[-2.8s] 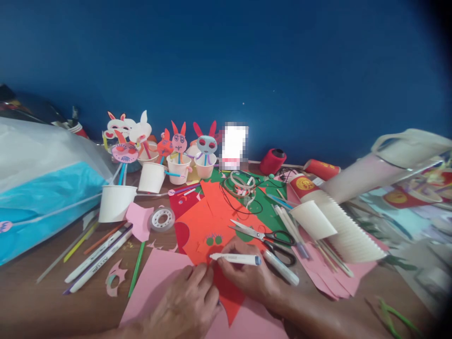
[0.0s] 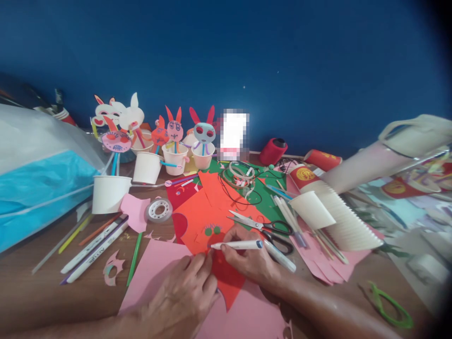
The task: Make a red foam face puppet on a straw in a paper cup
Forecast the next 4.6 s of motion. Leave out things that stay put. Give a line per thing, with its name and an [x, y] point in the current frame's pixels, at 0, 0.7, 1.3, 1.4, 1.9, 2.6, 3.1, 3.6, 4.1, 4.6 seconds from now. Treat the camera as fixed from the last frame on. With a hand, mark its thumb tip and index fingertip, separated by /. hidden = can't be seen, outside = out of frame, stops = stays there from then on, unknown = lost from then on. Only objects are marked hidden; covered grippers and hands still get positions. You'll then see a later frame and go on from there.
white marker with blue end: [238, 245] [241, 243] [246, 239] [246, 239] [248, 236] [249, 248] [249, 251] [241, 268] [240, 267] [239, 271]
left hand: [209, 296]/[210, 290] [209, 296]/[209, 291] [212, 295]/[212, 288] [212, 294]/[211, 288] [210, 294]/[211, 288] [213, 292]/[211, 281] [216, 284]/[211, 277] [218, 288]/[208, 281] [219, 284]/[213, 276] [215, 283]/[215, 273]
right hand: [226, 245]/[228, 249] [231, 243]/[230, 247] [236, 239]/[236, 244] [235, 239]/[237, 243] [236, 235]/[237, 239] [237, 246]/[228, 239] [237, 252]/[226, 238] [226, 268]/[217, 259] [223, 271]/[224, 269] [227, 282]/[226, 277]

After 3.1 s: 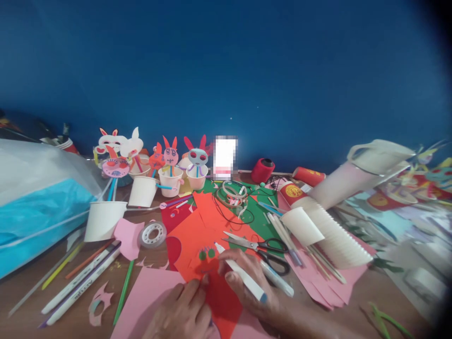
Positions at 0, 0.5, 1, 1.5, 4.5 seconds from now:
white marker with blue end: [242, 275] [236, 294] [234, 294] [233, 298] [233, 301]
right hand: [231, 276]/[219, 262] [220, 295]/[211, 286] [218, 298]/[219, 297] [221, 312]/[221, 306] [217, 321]/[218, 311]

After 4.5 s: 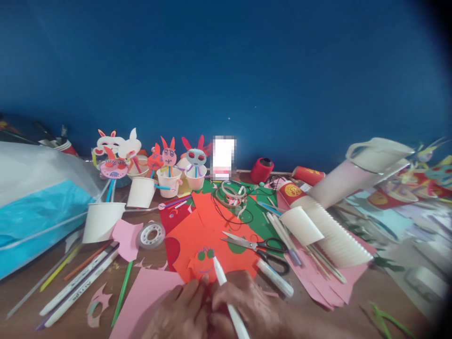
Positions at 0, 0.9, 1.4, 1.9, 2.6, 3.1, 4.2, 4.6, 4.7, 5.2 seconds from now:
white marker with blue end: [231, 301] [231, 283] [232, 283] [232, 285] [233, 283] [239, 272] [237, 282] stops
left hand: [207, 317]/[212, 304] [212, 320]/[203, 315] [211, 323]/[205, 315] [208, 331]/[214, 311] [206, 335]/[211, 323] [208, 333]/[208, 327] [209, 331]/[208, 320] [208, 329]/[208, 321] stops
right hand: [215, 321]/[216, 311] [221, 282]/[208, 267] [218, 285]/[208, 271] [216, 290]/[211, 272] [216, 286]/[213, 270] [229, 266]/[220, 261] [225, 273]/[222, 284] [220, 274]/[219, 280] stops

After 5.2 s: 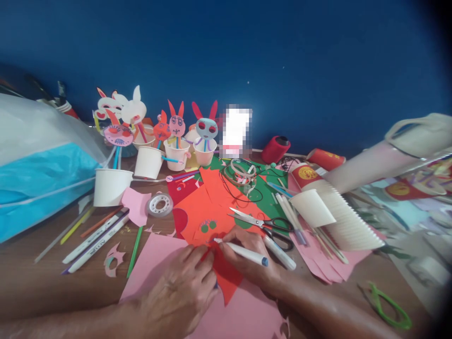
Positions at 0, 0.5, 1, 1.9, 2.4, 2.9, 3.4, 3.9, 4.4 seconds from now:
white marker with blue end: [242, 251] [242, 253] [242, 255] [241, 251] [242, 253] [241, 242] [244, 237] [242, 238] [240, 240]
left hand: [214, 291]/[213, 284] [205, 288]/[208, 283] [210, 281]/[215, 271] [209, 286]/[215, 272] [208, 285]/[214, 271] [211, 284]/[214, 270] [212, 285]/[214, 267] [208, 287]/[213, 272] [209, 288]/[214, 271]
right hand: [226, 244]/[224, 248] [223, 243]/[223, 247] [224, 243]/[224, 247] [224, 242]/[222, 248] [224, 243]/[223, 249] [229, 238]/[225, 231] [228, 237]/[229, 240] [226, 238]/[225, 240] [224, 238]/[222, 240]

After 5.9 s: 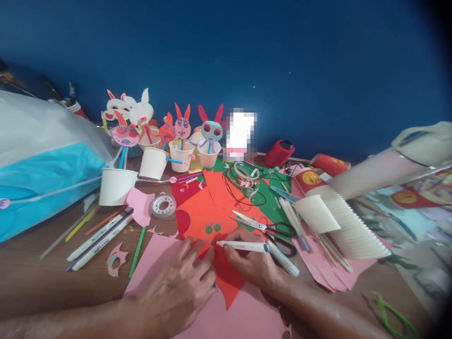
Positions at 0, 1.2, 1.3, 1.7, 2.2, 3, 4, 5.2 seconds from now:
white marker with blue end: [244, 246] [251, 261] [251, 261] [246, 264] [254, 252] [249, 241] [246, 245] [245, 245]
left hand: [211, 290]/[216, 274] [215, 286]/[215, 275] [215, 286]/[216, 275] [211, 280]/[211, 279] [211, 281]/[208, 280] stops
right hand: [229, 243]/[227, 246] [237, 246]/[235, 242] [236, 248]/[233, 242] [235, 251]/[229, 248] [236, 245]/[238, 247] [236, 240]/[237, 245] [234, 244]/[233, 247] [233, 244]/[234, 249]

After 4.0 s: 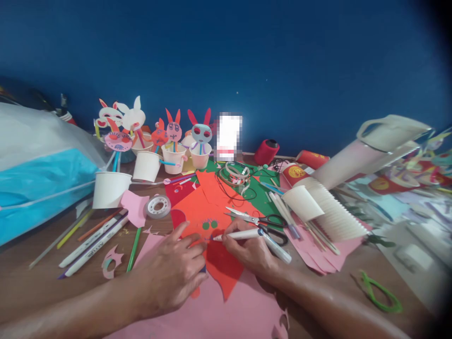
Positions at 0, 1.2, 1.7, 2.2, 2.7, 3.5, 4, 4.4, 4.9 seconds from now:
white marker with blue end: [239, 235] [239, 236] [239, 236] [238, 234] [239, 236] [248, 223] [245, 230] stops
right hand: [228, 236]/[228, 239] [227, 236]/[228, 241] [227, 237]/[229, 242] [226, 235]/[228, 240] [227, 236]/[228, 242] [237, 220]/[233, 217] [236, 227]/[228, 229] [234, 228]/[230, 229] [233, 231]/[229, 230]

